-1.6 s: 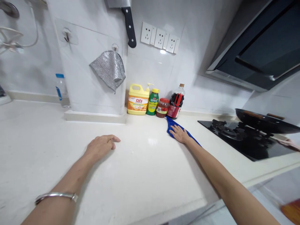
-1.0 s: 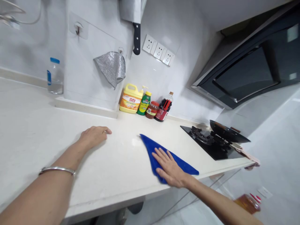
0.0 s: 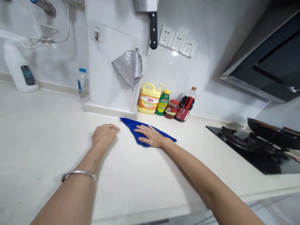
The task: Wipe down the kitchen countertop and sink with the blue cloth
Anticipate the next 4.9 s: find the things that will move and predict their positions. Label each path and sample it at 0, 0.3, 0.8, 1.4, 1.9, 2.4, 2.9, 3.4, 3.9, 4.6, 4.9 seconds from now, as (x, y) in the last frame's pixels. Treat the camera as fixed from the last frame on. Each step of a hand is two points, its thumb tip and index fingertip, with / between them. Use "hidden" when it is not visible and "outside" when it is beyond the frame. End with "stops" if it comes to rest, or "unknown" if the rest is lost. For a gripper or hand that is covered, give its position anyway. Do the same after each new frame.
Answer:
blue cloth: (144, 131) (164, 132) (185, 153) (155, 147) (162, 127) (190, 137) (196, 157) (161, 150) (154, 150) (156, 147) (152, 147)
left hand: (113, 132)/(118, 130) (112, 133)/(118, 132) (113, 135)/(119, 133) (114, 136)/(120, 133) (113, 137)/(118, 134) (114, 136)/(119, 133) (113, 136)/(119, 132) (134, 132)/(136, 128) (135, 130)/(132, 125) (135, 121)/(131, 122) (130, 122)/(129, 124)
right hand: (138, 140)/(134, 131) (158, 137)/(155, 130) (175, 157)/(173, 145) (143, 158)/(142, 141) (153, 128)/(154, 123) (181, 135)/(183, 131) (182, 156)/(181, 145) (150, 165)/(145, 146) (177, 142)/(175, 141) (183, 143)/(180, 143) (179, 142)/(179, 143)

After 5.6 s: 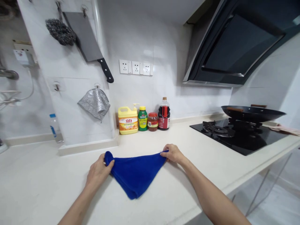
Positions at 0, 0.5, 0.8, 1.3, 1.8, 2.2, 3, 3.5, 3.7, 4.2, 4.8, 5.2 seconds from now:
blue cloth: (135, 171) (135, 171) (135, 172) (135, 172) (136, 171) (135, 176) (203, 154) (201, 143) (190, 143) (143, 160) (160, 192) (196, 164)
left hand: (113, 159)/(109, 157) (111, 157)/(108, 155) (106, 160)/(106, 161) (98, 159)/(101, 157) (102, 161)/(106, 162) (104, 163)/(108, 164) (108, 166)/(111, 167) (108, 164)/(110, 167) (109, 164)/(111, 166) (109, 162)/(111, 163) (103, 163)/(106, 165) (103, 165)/(107, 166)
right hand: (162, 153)/(163, 152) (135, 173)/(132, 160) (132, 179)/(128, 167) (123, 178)/(121, 165) (123, 179)/(120, 167) (122, 191)/(120, 172) (189, 150)/(189, 144) (188, 137)/(192, 136) (178, 139)/(181, 136) (129, 162)/(133, 151) (150, 211)/(141, 184) (181, 163)/(179, 153)

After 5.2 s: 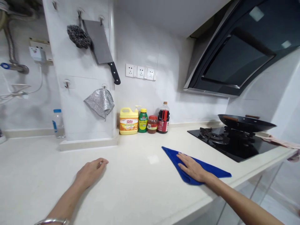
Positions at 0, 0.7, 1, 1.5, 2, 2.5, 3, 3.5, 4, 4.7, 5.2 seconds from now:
blue cloth: (192, 167) (179, 153) (159, 154) (143, 174) (147, 187) (144, 163) (153, 156) (154, 165) (163, 190) (191, 155) (148, 153)
right hand: (178, 165)/(177, 156) (166, 147)/(171, 145) (147, 150)/(151, 145) (130, 181)/(130, 166) (135, 200)/(130, 177) (134, 164)/(134, 154) (143, 154)/(146, 147) (142, 166)/(144, 155) (155, 211)/(147, 183) (179, 149)/(182, 146) (136, 152)/(140, 145)

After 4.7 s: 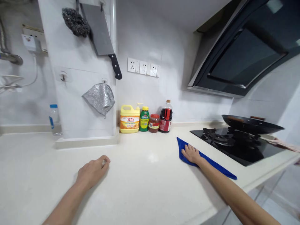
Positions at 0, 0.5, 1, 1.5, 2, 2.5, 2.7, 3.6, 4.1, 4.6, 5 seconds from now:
blue cloth: (195, 156) (150, 153) (141, 196) (191, 185) (181, 157) (141, 151) (136, 159) (148, 207) (141, 209) (135, 209) (131, 213)
left hand: (106, 162)/(107, 164) (105, 162)/(107, 164) (103, 160)/(106, 160) (103, 164)/(106, 165) (104, 164)/(107, 163) (104, 164)/(108, 163) (105, 163)/(107, 160) (91, 176)/(92, 168) (58, 190)/(50, 177) stops
right hand: (182, 150)/(185, 146) (137, 152)/(141, 145) (129, 216)/(123, 187) (181, 190)/(171, 173) (168, 151)/(170, 147) (130, 151)/(134, 144) (123, 163)/(123, 153) (141, 224)/(134, 195) outside/(120, 212) outside/(92, 204) outside/(121, 201)

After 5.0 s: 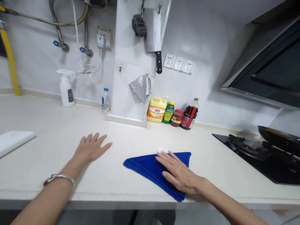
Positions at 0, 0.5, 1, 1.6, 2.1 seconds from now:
blue cloth: (162, 170) (150, 157) (123, 134) (112, 135) (129, 164)
left hand: (111, 143)/(105, 135) (105, 141)/(106, 136) (113, 143)/(112, 136) (108, 133)/(104, 126) (99, 128)/(102, 129)
right hand: (162, 178)/(154, 161) (152, 166)/(148, 151) (122, 138)/(125, 131) (106, 141)/(110, 132) (130, 178)/(128, 158)

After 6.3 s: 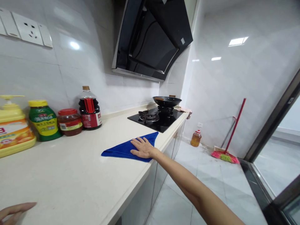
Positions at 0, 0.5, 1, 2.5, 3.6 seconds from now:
blue cloth: (136, 149) (135, 146) (121, 160) (83, 154) (56, 157)
right hand: (130, 151)/(130, 141) (129, 151)/(129, 141) (113, 168)/(115, 153) (73, 159)/(77, 149) (34, 166)/(49, 152)

